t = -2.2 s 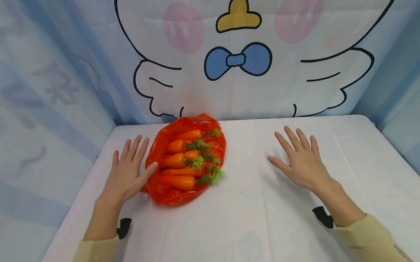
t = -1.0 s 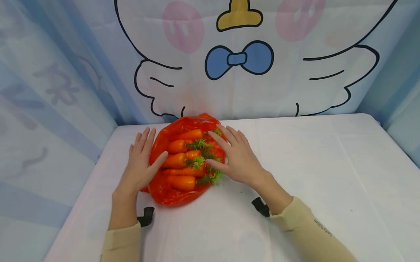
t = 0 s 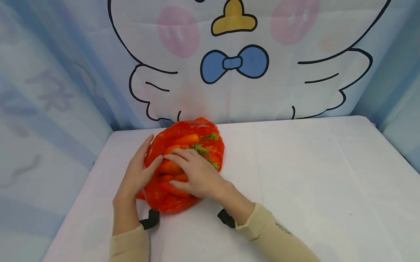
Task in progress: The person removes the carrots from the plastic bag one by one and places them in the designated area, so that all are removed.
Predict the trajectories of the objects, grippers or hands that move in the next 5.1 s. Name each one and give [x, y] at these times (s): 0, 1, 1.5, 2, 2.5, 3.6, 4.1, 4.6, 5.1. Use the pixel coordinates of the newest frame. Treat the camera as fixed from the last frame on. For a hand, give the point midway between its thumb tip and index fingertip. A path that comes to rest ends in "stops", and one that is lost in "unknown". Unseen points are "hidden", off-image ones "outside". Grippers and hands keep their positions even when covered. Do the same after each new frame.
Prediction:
orange carrot with green top: [176, 188] [175, 187] [175, 189] [174, 190] [176, 191] [181, 176] [200, 155] [218, 144] [234, 136]
right hand: [170, 169] [173, 182] [175, 189] [178, 191] [178, 191] [190, 177] [210, 158] [227, 147] [241, 139]

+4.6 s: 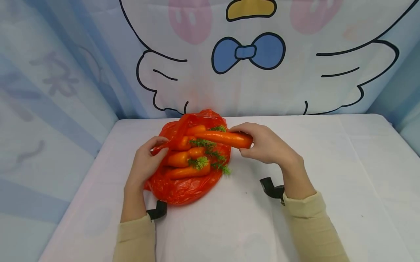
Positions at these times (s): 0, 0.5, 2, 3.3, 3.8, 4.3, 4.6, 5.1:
orange carrot with green top: [228, 138] [244, 131] [257, 138] [258, 135] stops
right hand: [237, 141] [251, 134] [263, 138] [263, 134] [261, 131] [248, 130] [238, 134] [223, 142]

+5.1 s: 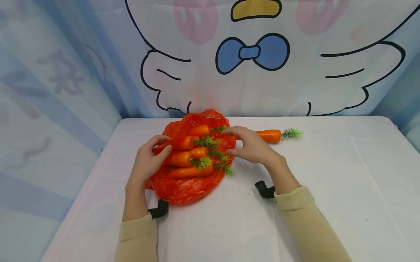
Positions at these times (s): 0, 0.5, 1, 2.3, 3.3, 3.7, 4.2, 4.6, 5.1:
orange carrot with green top: [193, 172] [193, 172] [193, 172] [198, 172] [218, 157] [229, 148] [240, 143] [251, 144] [262, 145]
right hand: [226, 142] [210, 153] [201, 164] [206, 169] [227, 157] [238, 149] [250, 144] [260, 144] [270, 146]

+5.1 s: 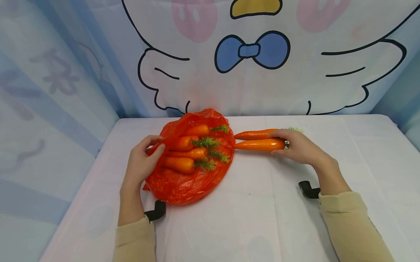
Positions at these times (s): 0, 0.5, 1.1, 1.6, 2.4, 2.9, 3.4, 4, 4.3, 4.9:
right hand: [270, 146] [271, 149] [273, 149] [275, 149] [276, 145] [268, 143] [240, 143] [211, 147] [202, 149] [184, 156]

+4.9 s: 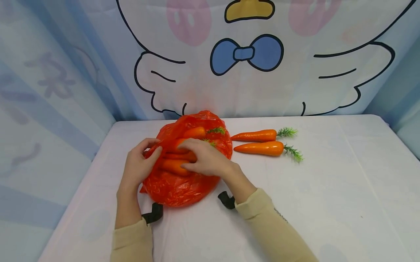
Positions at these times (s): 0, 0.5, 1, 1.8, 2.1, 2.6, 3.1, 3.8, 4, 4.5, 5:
orange carrot with green top: [175, 167] [174, 166] [174, 169] [176, 171] [176, 171] [176, 171] [183, 167] [200, 156] [205, 155] [222, 153] [241, 155]
right hand: [181, 158] [175, 165] [175, 171] [186, 171] [186, 171] [187, 172] [194, 164] [209, 156] [214, 155] [229, 155] [248, 156]

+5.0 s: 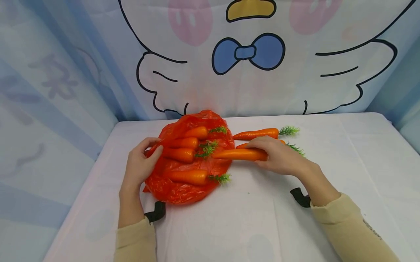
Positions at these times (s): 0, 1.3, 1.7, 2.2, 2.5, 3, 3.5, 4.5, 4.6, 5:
orange carrot with green top: [243, 154] [256, 155] [258, 154] [263, 162] [264, 163] [265, 164] [262, 157] stops
right hand: [250, 155] [264, 157] [266, 156] [269, 162] [271, 163] [276, 166] [274, 159] [261, 155] [254, 154] [232, 155]

